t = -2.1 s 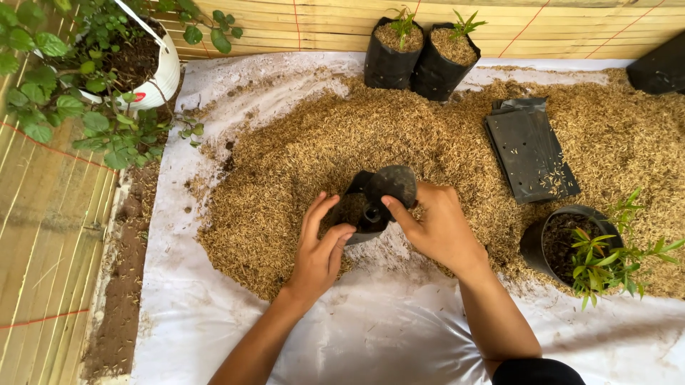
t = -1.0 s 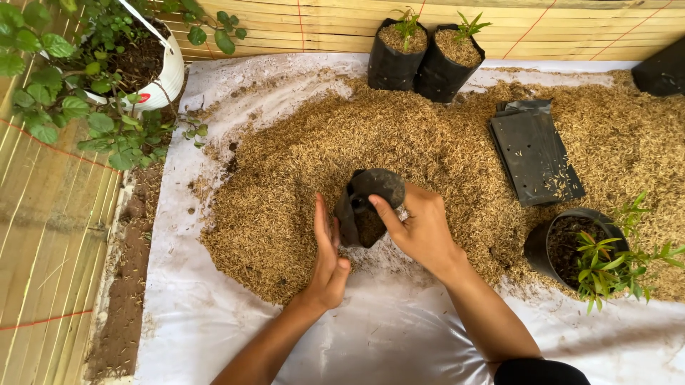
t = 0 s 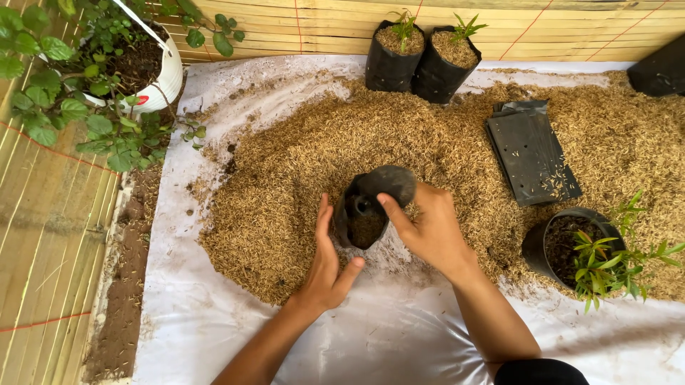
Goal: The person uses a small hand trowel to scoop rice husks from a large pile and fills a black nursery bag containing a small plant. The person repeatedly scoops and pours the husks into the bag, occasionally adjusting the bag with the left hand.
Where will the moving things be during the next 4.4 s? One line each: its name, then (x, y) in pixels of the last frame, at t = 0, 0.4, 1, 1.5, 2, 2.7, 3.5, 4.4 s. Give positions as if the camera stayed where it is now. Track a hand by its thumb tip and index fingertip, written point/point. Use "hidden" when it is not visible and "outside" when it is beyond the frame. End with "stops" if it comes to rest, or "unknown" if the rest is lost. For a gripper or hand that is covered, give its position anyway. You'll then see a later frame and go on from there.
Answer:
small black hand trowel: (385, 187) (376, 185) (378, 191) (383, 183) (369, 195) (385, 179) (387, 181) (379, 181)
left hand: (363, 257)/(334, 206) (358, 251)/(330, 203) (354, 251)/(327, 200) (362, 252)/(362, 230) (354, 247)/(361, 247) (352, 253)/(334, 204) (353, 246)/(332, 208) (354, 247)/(331, 194)
right hand: (383, 196)/(375, 198) (369, 194)/(371, 195) (373, 198)/(369, 201) (380, 192)/(374, 194) (365, 204)/(362, 207) (379, 184)/(373, 182) (383, 188)/(377, 193) (375, 188)/(368, 180)

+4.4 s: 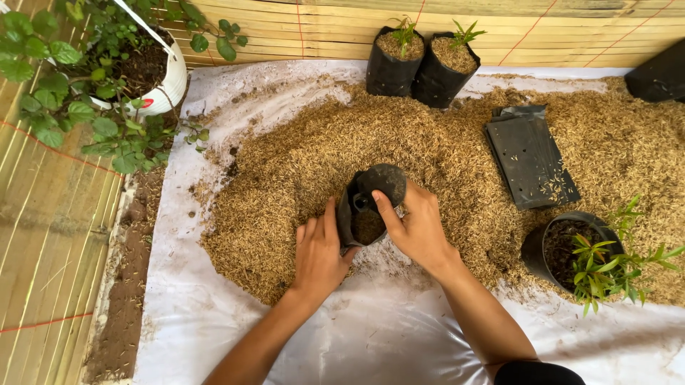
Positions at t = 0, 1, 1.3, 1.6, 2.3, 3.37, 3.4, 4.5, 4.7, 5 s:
small black hand trowel: (380, 185) (387, 187) (417, 181) (460, 158) (427, 204) (413, 185) (413, 182) (431, 181) (411, 182) (430, 122)
open black nursery bag: (362, 218) (366, 227) (367, 225) (365, 226) (358, 218) (363, 204) (366, 204) (358, 219) (360, 221) (360, 215)
left hand: (355, 251)/(333, 198) (350, 263)/(342, 184) (348, 263)/(340, 192) (340, 264)/(333, 198) (344, 256)/(325, 192) (380, 246)/(394, 218) (383, 246)/(393, 219) (343, 256)/(323, 216) (346, 257)/(330, 220) (343, 250)/(330, 218)
right hand: (376, 192)/(369, 184) (380, 200)/(376, 197) (388, 193)/(381, 184) (439, 160)/(430, 153) (444, 228)/(446, 211) (452, 193)/(442, 171) (453, 192)/(443, 170) (460, 199)/(451, 176) (450, 193)/(445, 171) (423, 172)/(411, 160)

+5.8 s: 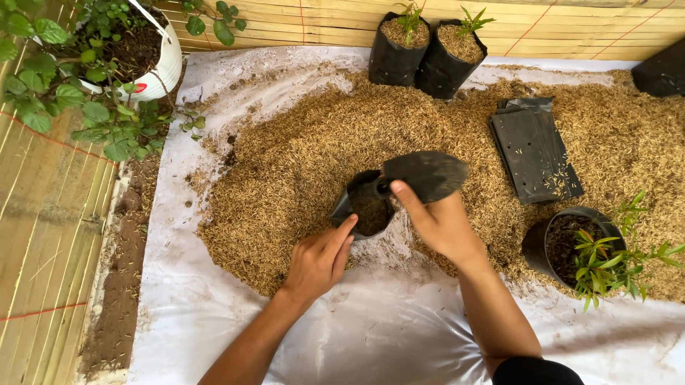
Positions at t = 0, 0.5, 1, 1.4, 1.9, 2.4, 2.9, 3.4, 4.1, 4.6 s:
small black hand trowel: (417, 178) (392, 187) (396, 181) (383, 184) (402, 189) (368, 195) (397, 182) (399, 193) (388, 183) (389, 192)
open black nursery bag: (364, 207) (362, 209) (366, 210) (367, 216) (365, 214) (361, 222) (364, 212) (362, 208) (365, 219) (363, 212)
left hand: (348, 240)/(356, 221) (350, 245)/(355, 239) (351, 240)/(358, 232) (346, 242)/(359, 237) (337, 243)/(348, 240) (339, 235)/(350, 234) (352, 247)/(355, 235) (370, 244)/(380, 244) (356, 254)/(330, 202) (348, 246)/(337, 207)
right hand: (398, 182)/(384, 174) (380, 189)/(382, 186) (390, 184)/(393, 177) (379, 189)/(381, 177) (396, 197)/(397, 187) (362, 200)/(362, 197) (395, 186)/(392, 183) (398, 201)/(403, 187) (385, 187)/(382, 184) (381, 198)/(381, 197)

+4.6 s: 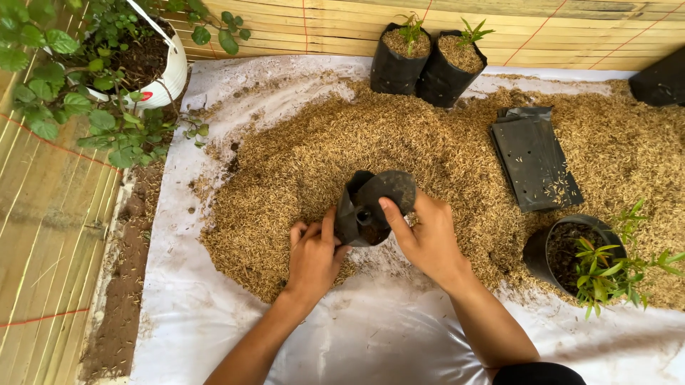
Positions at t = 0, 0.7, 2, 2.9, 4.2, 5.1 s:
small black hand trowel: (385, 195) (391, 178) (386, 189) (380, 189) (378, 190) (402, 183)
left hand: (346, 249)/(335, 210) (360, 254)/(343, 206) (345, 250)/(337, 241) (363, 253)/(365, 237) (344, 248)/(354, 242) (361, 254)/(327, 211)
right hand: (377, 200)/(377, 199) (390, 182)/(388, 182) (380, 197)/(381, 201) (373, 194)/(372, 191) (373, 193)/(369, 188) (397, 187)/(394, 190)

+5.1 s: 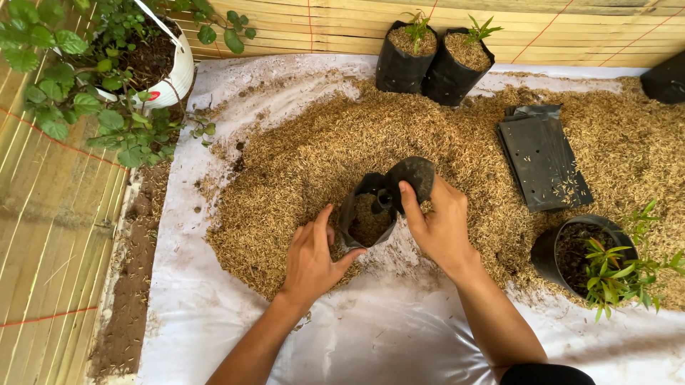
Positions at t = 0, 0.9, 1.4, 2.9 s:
small black hand trowel: (407, 181) (392, 188) (403, 186) (379, 199)
left hand: (365, 252)/(332, 209) (380, 291)/(354, 303) (377, 277)/(368, 277) (342, 233)/(354, 234)
right hand: (401, 184)/(399, 188) (389, 193)/(383, 184) (402, 189)/(396, 181) (377, 207)/(375, 214)

